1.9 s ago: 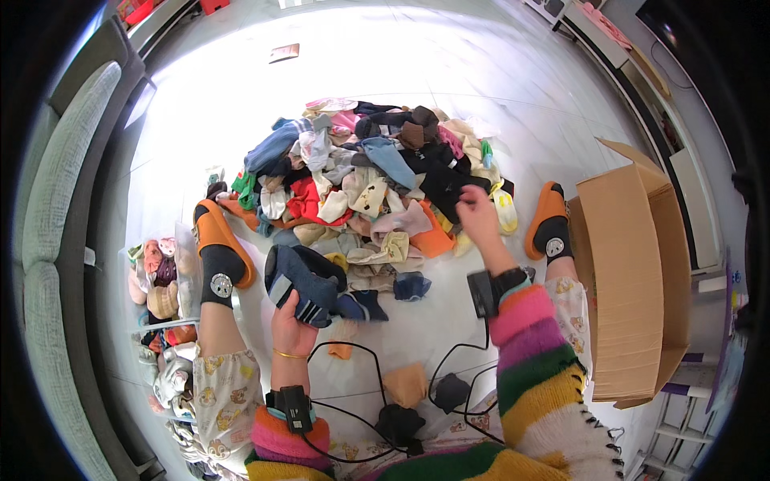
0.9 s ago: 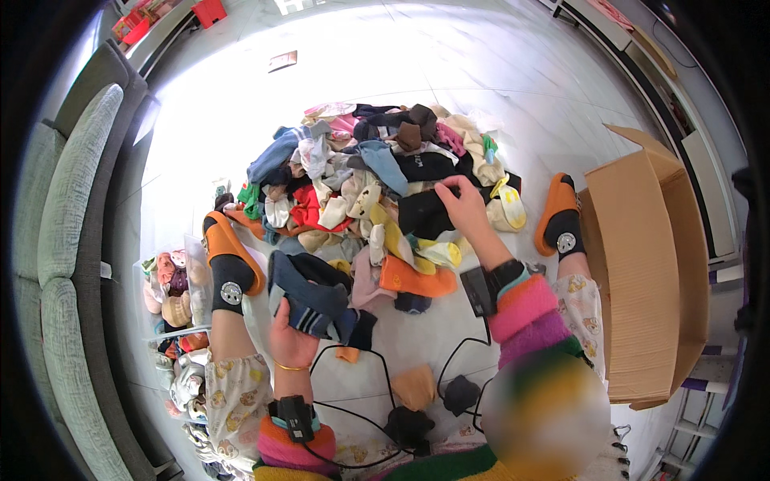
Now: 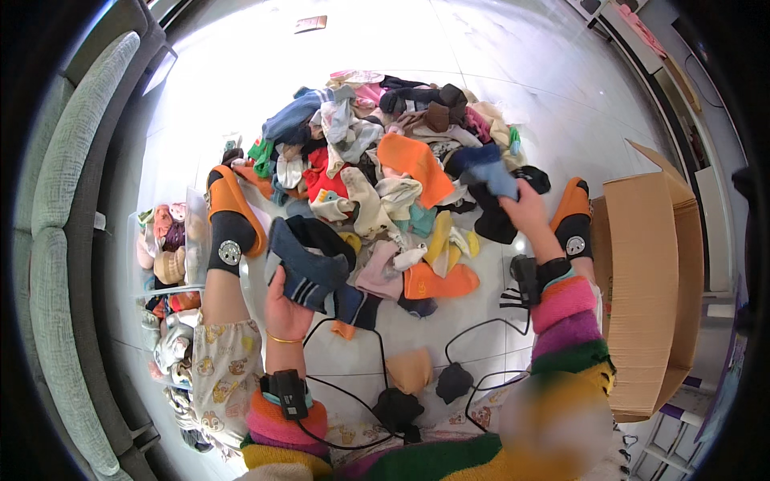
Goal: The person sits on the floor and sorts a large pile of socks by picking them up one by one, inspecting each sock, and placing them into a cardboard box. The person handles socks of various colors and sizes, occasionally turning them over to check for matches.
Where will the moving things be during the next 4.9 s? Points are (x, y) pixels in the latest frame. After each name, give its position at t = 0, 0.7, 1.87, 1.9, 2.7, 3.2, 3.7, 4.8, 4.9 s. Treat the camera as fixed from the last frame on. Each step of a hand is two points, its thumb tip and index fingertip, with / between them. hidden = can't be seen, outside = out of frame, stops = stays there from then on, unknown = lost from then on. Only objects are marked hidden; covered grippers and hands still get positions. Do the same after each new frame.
blue striped sock: (308, 267) (291, 264) (287, 215) (290, 214) (208, 359) (225, 314) (237, 335) (235, 344) (242, 340)
black and gray striped sock: (415, 101) (412, 100) (514, 103) (512, 110) (221, 304) (246, 299) (255, 311) (266, 324) (272, 320)
long black sock: (322, 237) (322, 237) hidden hidden hidden (321, 239) (352, 186) hidden hidden
left hand: (279, 268)/(299, 250) (255, 262)/(284, 240) (232, 209)/(289, 176) (232, 199)/(295, 166) (198, 333)/(202, 286) (241, 309)/(255, 296) (253, 326)/(252, 307) (259, 336)/(255, 317) (267, 335)/(265, 317)
right hand: (502, 197)/(510, 187) (423, 128)/(419, 116) (562, 58)/(530, 24) (555, 72)/(522, 32) (327, 383)/(274, 324) (363, 272)/(354, 255) (371, 200)/(365, 173) (335, 190)/(342, 170) (290, 176)/(289, 165)

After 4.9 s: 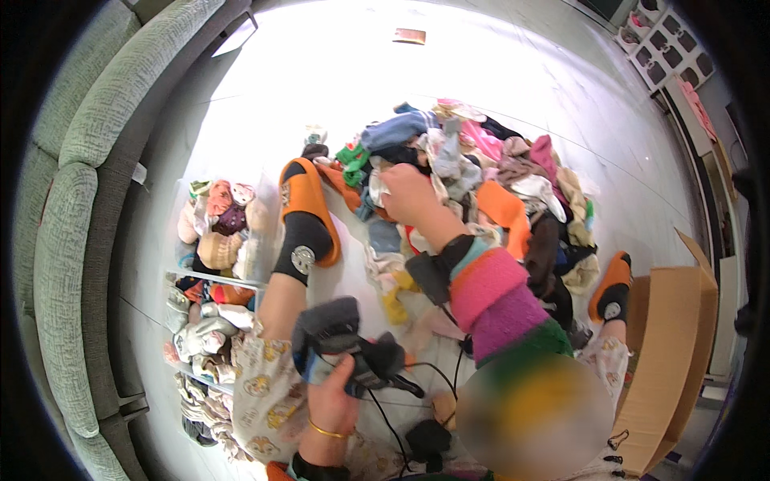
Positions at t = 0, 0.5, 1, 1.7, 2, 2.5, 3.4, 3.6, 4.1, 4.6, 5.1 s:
blue striped sock: (315, 361) (298, 354) (328, 336) (482, 302) (442, 237) (662, 381) (549, 414) (561, 438) (533, 438) (541, 408) (517, 419)
blue striped sock with gray toe: hidden (406, 150) (552, 166) (608, 270) (655, 279) (597, 452) (549, 414) (561, 438) (547, 427) (541, 408) (517, 419)
black and gray striped sock: (343, 340) (352, 353) (360, 289) (527, 248) (515, 252) stops
left hand: (348, 361)/(347, 341) (332, 363)/(325, 339) (349, 333)/(368, 317) (474, 257)/(514, 246) (434, 245)/(462, 221) (647, 436)/(661, 353) (640, 479)/(680, 365) (610, 440)/(625, 365) (543, 412)/(554, 367) (540, 418)/(548, 357) (501, 411)/(524, 350)
right hand: (385, 193)/(385, 181) (400, 165)/(402, 165) (605, 179)/(594, 144) (627, 214)/(625, 212) (678, 259)/(666, 238) (683, 387)/(689, 360) (543, 387)/(572, 356) (567, 442)/(590, 396) (611, 400)/(602, 406) (560, 412)/(568, 380) (540, 437)/(552, 423)

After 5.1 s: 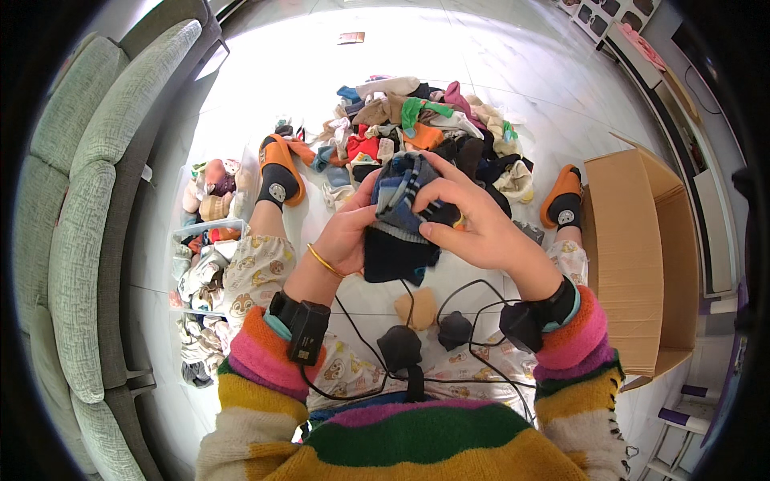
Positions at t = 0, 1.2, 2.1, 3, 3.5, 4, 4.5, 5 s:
blue striped sock: (403, 216) (414, 282) (411, 275) (360, 303) (313, 254) (315, 256) (306, 252) (306, 252)
blue striped sock with gray toe: (403, 216) (414, 282) (411, 275) (360, 303) (313, 254) (315, 256) (306, 252) (306, 252)
yellow sock: (355, 206) (355, 206) (355, 206) (355, 206) (359, 204) (399, 178) (399, 178) hidden
pale pink sock with orange toe: (392, 220) (392, 220) (392, 220) (392, 220) (400, 218) (414, 186) (427, 187) (427, 187)
left hand: (386, 209)/(398, 171) (411, 319)/(395, 303) (380, 280)/(383, 273) (350, 301)/(350, 280) (310, 252)/(303, 241) (300, 242)/(304, 229) (375, 297)/(358, 303) (396, 349)/(421, 324)
right hand: (430, 231)/(426, 205) (427, 294)/(412, 281) (423, 289)/(427, 251) (399, 308)/(398, 305) (371, 230)/(355, 223) (430, 216)/(423, 209) (488, 356)/(497, 354) (461, 326)/(462, 303)

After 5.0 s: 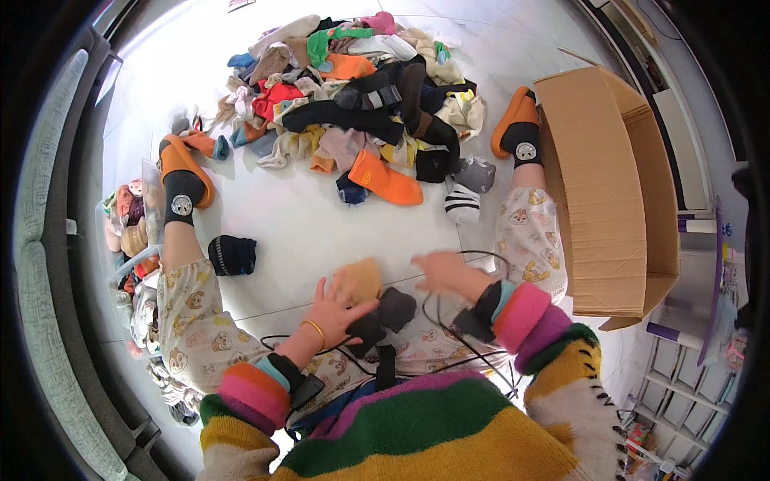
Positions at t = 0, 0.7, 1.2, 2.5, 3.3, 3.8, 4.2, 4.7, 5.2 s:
black and gray striped sock: (371, 94) (371, 94) (371, 94) (315, 116) (361, 124) stops
black sock with white lettering: hidden hidden hidden hidden (419, 71) (319, 180) (305, 265) (280, 250) (292, 258)
plain black sock: (437, 156) (452, 166) (429, 148) (429, 148) (429, 148) (429, 148) (429, 148) (428, 164) (405, 142)
long black sock: (343, 118) (343, 118) (343, 118) (282, 154) stops
rolled dark gray socks: (396, 309) (381, 284) (365, 256) hidden (345, 235) stops
rolled tan socks: (357, 279) (329, 264) (326, 259) (329, 271) stops
left hand: (355, 333)/(373, 301) (349, 326)/(382, 302) (342, 302)/(351, 268) (284, 224)/(286, 214) (307, 199)/(315, 186) (245, 150)/(275, 128) (255, 236)/(266, 232) (238, 238)/(253, 227) unknown
right hand: (420, 288)/(415, 262) (470, 226)/(467, 180) (390, 201)/(392, 180) (300, 132)/(290, 127) (439, 88)/(440, 62) (374, 199)/(360, 181) (368, 247)/(364, 242) (439, 162)/(433, 150) (439, 141)/(412, 118)

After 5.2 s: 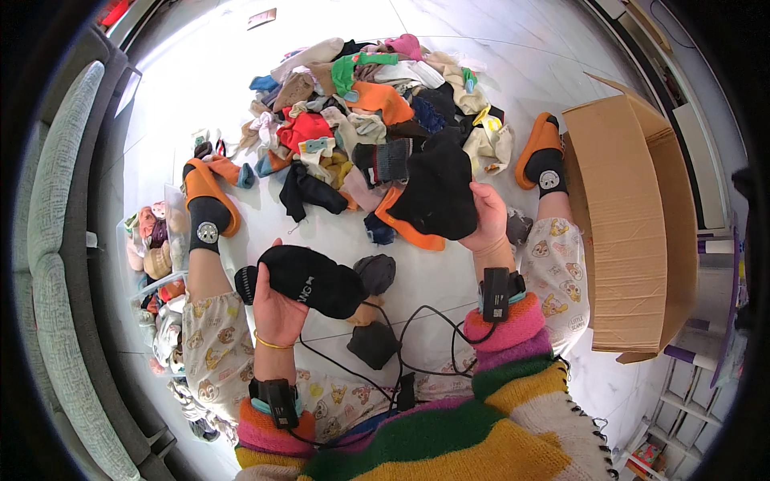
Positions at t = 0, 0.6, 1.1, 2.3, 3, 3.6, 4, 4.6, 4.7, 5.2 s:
black sock with white lettering: (324, 299) (344, 310) (299, 303) (308, 264) (285, 231) (289, 228) (275, 229) (296, 245) stops
plain black sock: (438, 190) (352, 262) (338, 231) (306, 246) (304, 231) (301, 229) (312, 228) (323, 226) stops
black sock with red cuff lining: hidden hidden hidden (436, 188) (311, 243) (300, 251) (302, 269) (366, 279) (372, 277) (365, 325)
black and gray striped sock: hidden hidden hidden hidden (303, 93) (372, 51) (472, 176) (443, 206) stops
right hand: (471, 186)/(444, 160) (379, 248)/(368, 224) (447, 156)/(440, 152) (457, 161)/(444, 145) (288, 119)/(285, 109) (368, 17)/(360, 23) (445, 143)/(441, 128) (382, 324)/(389, 318) (382, 324)/(392, 320) (399, 293)/(399, 293)

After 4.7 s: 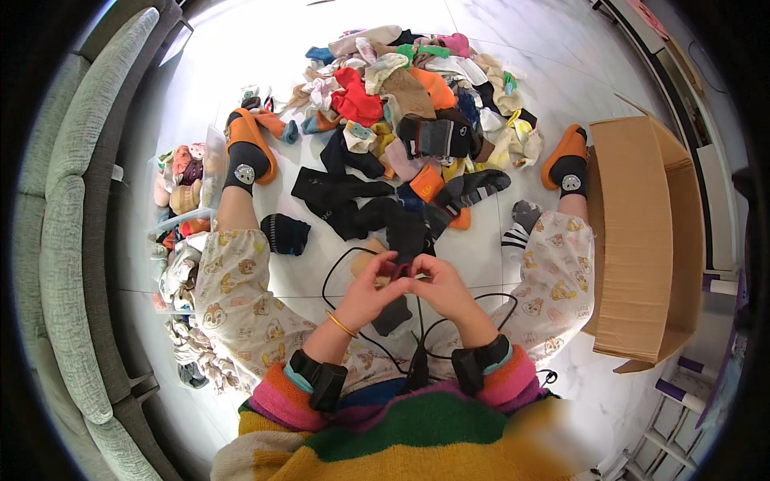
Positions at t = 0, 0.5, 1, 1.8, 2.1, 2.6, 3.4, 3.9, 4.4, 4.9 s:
black sock with red cuff lining: (401, 234) (387, 276) (389, 264) (379, 268) (408, 250) (398, 249) (424, 277) (390, 318) (418, 243) (391, 194)
left hand: (393, 274)/(387, 251) (355, 255)/(379, 252) (386, 276)/(374, 264) (373, 241)/(367, 237) (403, 284)/(406, 266) (387, 259)/(377, 248) (431, 301)/(433, 296) (396, 290)/(411, 273) (382, 262)/(377, 231) (255, 205)/(257, 190)
right hand: (403, 280)/(413, 278) (424, 251)/(424, 252) (402, 276)/(401, 253) (388, 286)/(385, 254) (416, 247)/(428, 224) (412, 267)/(412, 242) (419, 259)/(414, 243) (445, 326)/(397, 315) (414, 275)/(407, 259) (501, 193)/(495, 190)

